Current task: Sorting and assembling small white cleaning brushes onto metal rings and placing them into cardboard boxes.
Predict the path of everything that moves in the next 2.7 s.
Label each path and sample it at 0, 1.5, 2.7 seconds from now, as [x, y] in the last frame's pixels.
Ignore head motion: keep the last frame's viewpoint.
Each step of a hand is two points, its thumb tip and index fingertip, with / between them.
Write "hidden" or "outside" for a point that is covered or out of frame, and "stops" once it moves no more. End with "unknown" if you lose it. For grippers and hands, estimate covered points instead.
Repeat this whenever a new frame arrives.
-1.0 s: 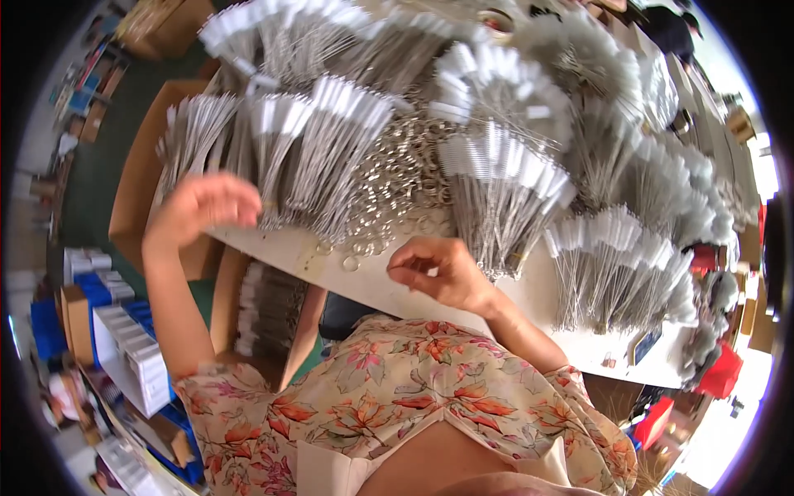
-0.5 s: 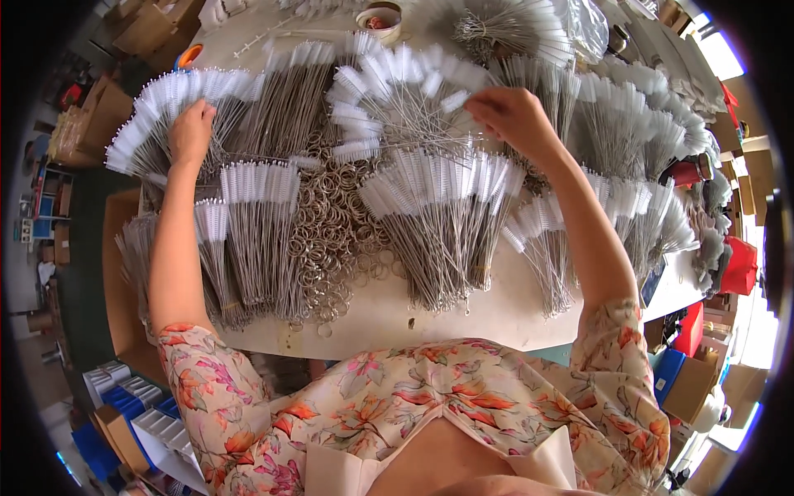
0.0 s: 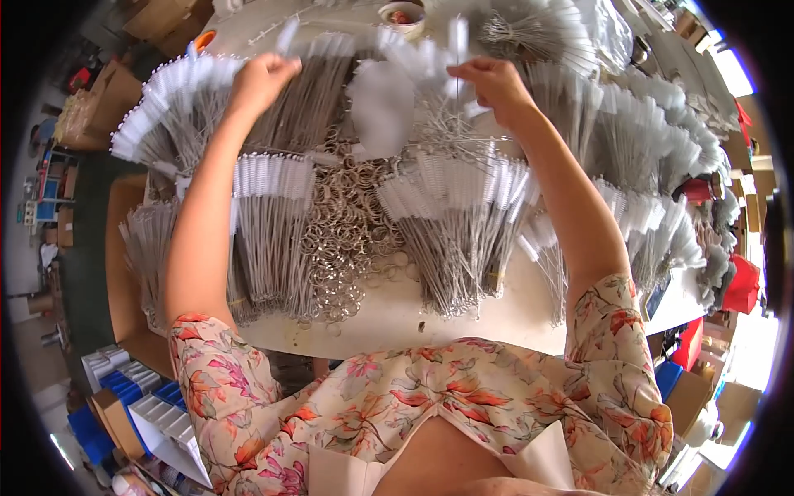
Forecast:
small white cleaning brush: [287, 40] [203, 200] [459, 354]
thick white cleaning brush: [458, 56] [212, 228] [451, 365]
thin white cleaning brush: hidden [642, 100] [465, 345]
left hand: [297, 64]/[285, 69] [215, 257]/[235, 249] [474, 315]/[493, 314]
right hand: [451, 72]/[453, 78] [638, 103]/[643, 102] [525, 255]/[503, 259]

